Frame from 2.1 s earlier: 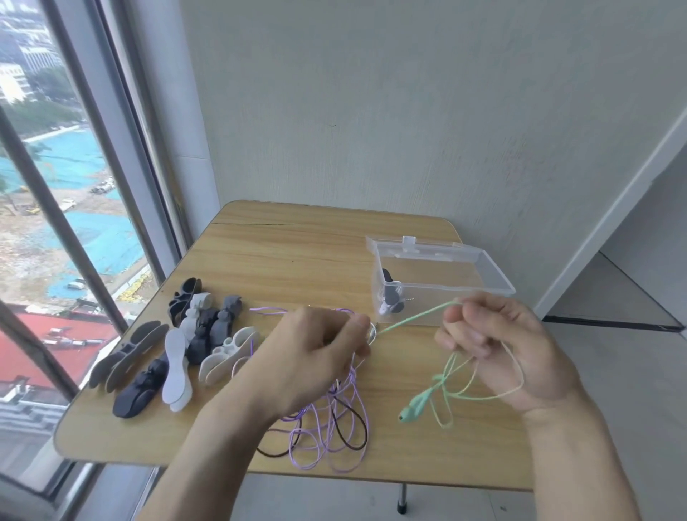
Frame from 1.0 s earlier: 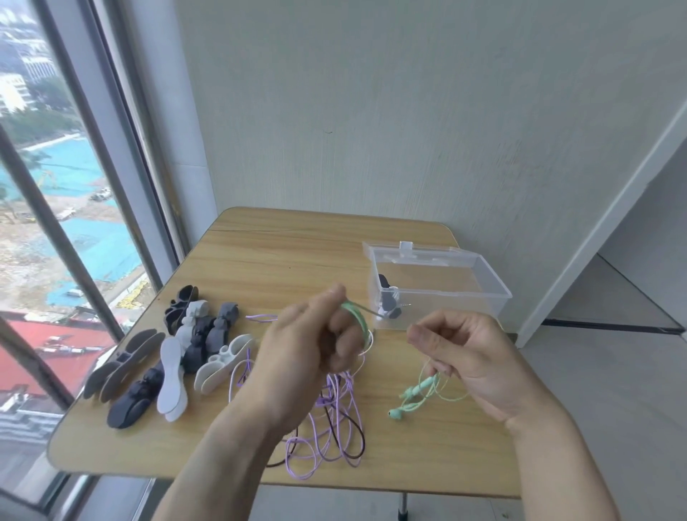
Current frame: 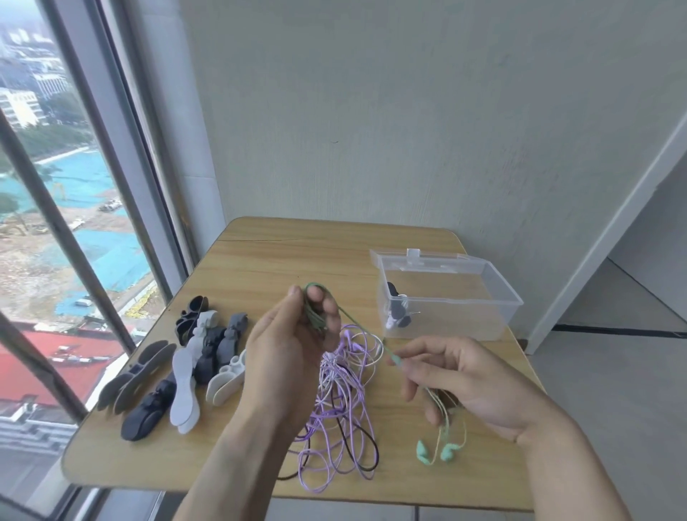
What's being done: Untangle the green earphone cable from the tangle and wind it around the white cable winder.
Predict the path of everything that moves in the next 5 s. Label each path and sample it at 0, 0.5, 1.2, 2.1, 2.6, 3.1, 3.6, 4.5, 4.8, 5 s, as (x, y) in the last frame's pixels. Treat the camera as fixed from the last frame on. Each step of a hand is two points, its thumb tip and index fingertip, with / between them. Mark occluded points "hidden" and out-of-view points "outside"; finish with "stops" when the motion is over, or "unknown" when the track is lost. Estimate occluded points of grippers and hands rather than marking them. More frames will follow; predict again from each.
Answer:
green earphone cable: (365, 335) (335, 333) (337, 319) (412, 417) (299, 290) (358, 328) (322, 315) (393, 409) (367, 317) (321, 302)
left hand: (298, 287)/(319, 298) (242, 294)/(239, 315) (326, 293)/(333, 321) (377, 379)/(365, 412) (281, 279)/(306, 269) (377, 336)/(363, 352) (345, 308)/(324, 342) (408, 425)/(388, 440) (364, 315)/(368, 336) (327, 292)/(336, 280)
right hand: (399, 367)/(390, 369) (483, 314)/(484, 320) (373, 333)/(363, 350) (371, 376)/(388, 386) (397, 344)/(393, 376) (442, 344)/(423, 365) (451, 350)/(445, 372) (419, 376)/(425, 387) (415, 344)/(409, 364) (396, 340)/(391, 370)

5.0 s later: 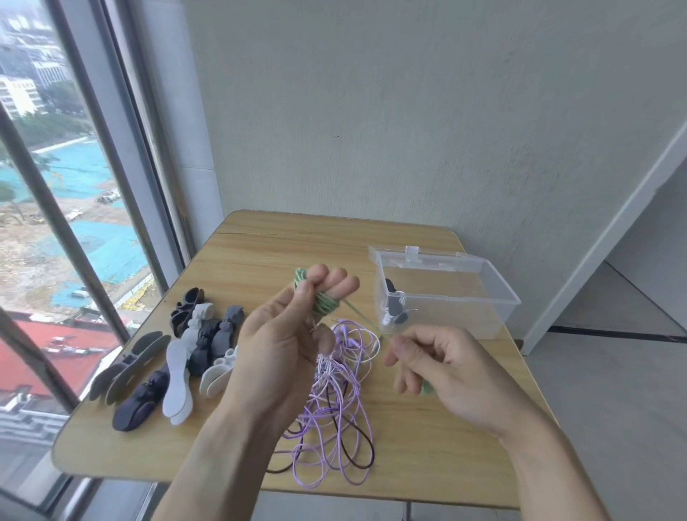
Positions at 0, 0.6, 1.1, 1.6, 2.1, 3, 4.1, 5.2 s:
green earphone cable: (318, 295) (372, 349) (366, 322) (317, 341) (379, 309) (344, 324) (364, 324) (351, 320)
white cable winder: (217, 375) (217, 375) (217, 375) (217, 375) (225, 353) (233, 330) (323, 332) (312, 329)
left hand: (324, 285)/(333, 274) (390, 356)/(372, 376) (351, 293)/(356, 345) (300, 325)/(297, 341) (276, 303)/(280, 292) (219, 326)/(233, 309) (340, 360)/(362, 327) (332, 320)/(340, 314)
right hand: (392, 336)/(386, 365) (413, 342)/(400, 335) (382, 315)/(354, 303) (314, 343)/(307, 325) (395, 297)/(375, 311) (359, 309)/(344, 321) (374, 306)/(355, 322) (362, 303)/(342, 317)

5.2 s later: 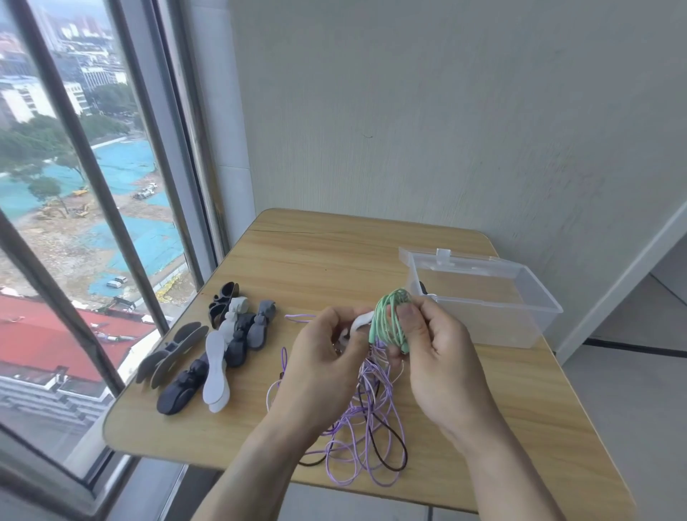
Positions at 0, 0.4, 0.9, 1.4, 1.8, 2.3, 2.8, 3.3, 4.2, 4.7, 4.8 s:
green earphone cable: (389, 320) (385, 332) (388, 324) (388, 341) (385, 363) (376, 322) (401, 306) (372, 317) (362, 321) stops
white cable winder: (357, 325) (360, 328) (377, 340) (364, 337) (362, 326) (349, 331) (376, 285) (344, 297) (327, 335) stops
left hand: (369, 319)/(378, 313) (361, 329)/(369, 325) (401, 355)/(405, 296) (413, 350)/(396, 308) (396, 338)/(386, 309) (389, 339)/(363, 321) (383, 316)/(390, 280) (349, 321)/(363, 297) (352, 318)/(360, 312) (359, 319)/(365, 311) (360, 322)/(363, 310)
right hand: (400, 303)/(379, 316) (391, 312)/(376, 332) (397, 325)/(382, 333) (384, 337)/(362, 348) (371, 336)/(350, 358) (372, 322)/(361, 339) (408, 303)/(405, 288) (380, 318)/(375, 310) (368, 327)/(362, 315) (371, 326)/(364, 318) (374, 328)/(360, 317)

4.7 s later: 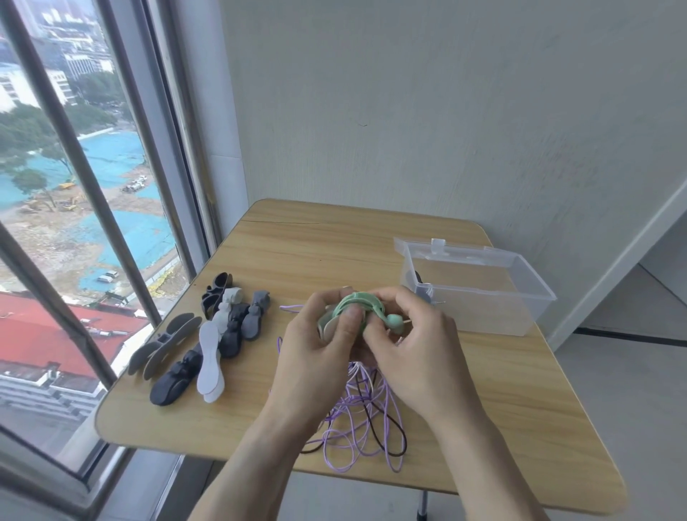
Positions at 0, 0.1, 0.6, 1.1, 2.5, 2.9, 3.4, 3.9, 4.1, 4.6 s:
green earphone cable: (361, 305) (359, 307) (372, 311) (364, 307) (379, 323) (382, 332) (375, 330) (373, 330) (378, 336) (375, 337)
white cable winder: (327, 321) (327, 322) (345, 315) hidden (346, 333) (335, 340) (348, 341) (352, 341) (355, 337) (362, 322)
left hand: (355, 307)/(361, 299) (356, 310)/(358, 298) (372, 311)/(367, 301) (352, 310)/(352, 339) (367, 328)/(383, 313) (371, 337)/(377, 329) (355, 313)/(364, 325) (355, 317)/(363, 309) (357, 314)/(360, 311) (361, 302)/(362, 300)
right hand: (367, 314)/(360, 306) (369, 316)/(356, 305) (383, 317)/(373, 299) (358, 323)/(367, 290) (379, 324)/(375, 317) (387, 339)/(374, 322) (373, 327)/(366, 318) (377, 325)/(361, 302) (375, 323)/(361, 301) (380, 294)/(366, 302)

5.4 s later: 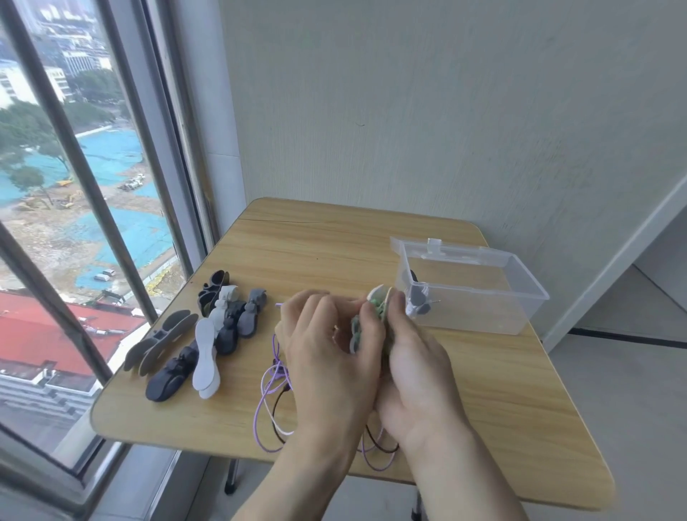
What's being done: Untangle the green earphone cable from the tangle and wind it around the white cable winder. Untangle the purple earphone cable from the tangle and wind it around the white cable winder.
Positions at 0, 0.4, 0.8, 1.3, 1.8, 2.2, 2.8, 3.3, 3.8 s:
green earphone cable: (376, 319) (481, 238) (447, 292) (450, 295) (454, 301) stops
white cable winder: (375, 302) (498, 235) (435, 295) (440, 294) (447, 293) stops
purple earphone cable: hidden hidden hidden hidden hidden hidden (363, 280) (400, 271) (448, 268)
tangle of earphone cables: (290, 397) (290, 397) (290, 397) (290, 397) (343, 347) (342, 331) (351, 335) (335, 324) (350, 332)
left hand: (367, 302)/(369, 314) (332, 310)/(339, 318) (319, 310)/(322, 319) (314, 341)/(286, 325) (310, 318)/(317, 317) (317, 301)/(329, 300) (356, 304)/(353, 309) (298, 259)/(304, 267) (328, 275)/(297, 315)
right hand: (392, 290)/(355, 306) (508, 223)/(497, 238) (431, 278)/(444, 287) (397, 278)/(389, 281) (355, 364)/(352, 321) (381, 306)/(377, 274) (375, 263)/(375, 276) (469, 268)/(460, 299) (536, 253)/(529, 282)

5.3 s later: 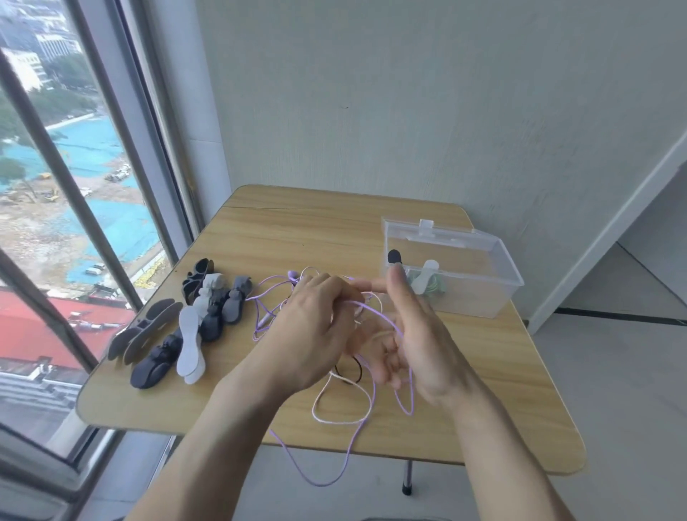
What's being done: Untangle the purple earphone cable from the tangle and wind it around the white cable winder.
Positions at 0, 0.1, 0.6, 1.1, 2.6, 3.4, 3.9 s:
purple earphone cable: (381, 322) (369, 371) (439, 322) (405, 346) (403, 290) (386, 320) (410, 302)
tangle of earphone cables: (322, 333) (320, 334) (339, 316) (341, 321) (342, 338) (337, 341) (339, 334)
left hand: (344, 305)/(355, 314) (348, 308)/(362, 306) (336, 320)/(345, 322) (335, 303)/(346, 308) (371, 333)/(375, 346) (328, 282)/(326, 294) (364, 347)/(353, 335)
right hand: (378, 267)/(343, 290) (352, 290)/(347, 311) (486, 243)/(476, 281) (394, 303)/(389, 315) (412, 245)/(393, 266) (368, 288)/(367, 298) (413, 256)/(407, 268)

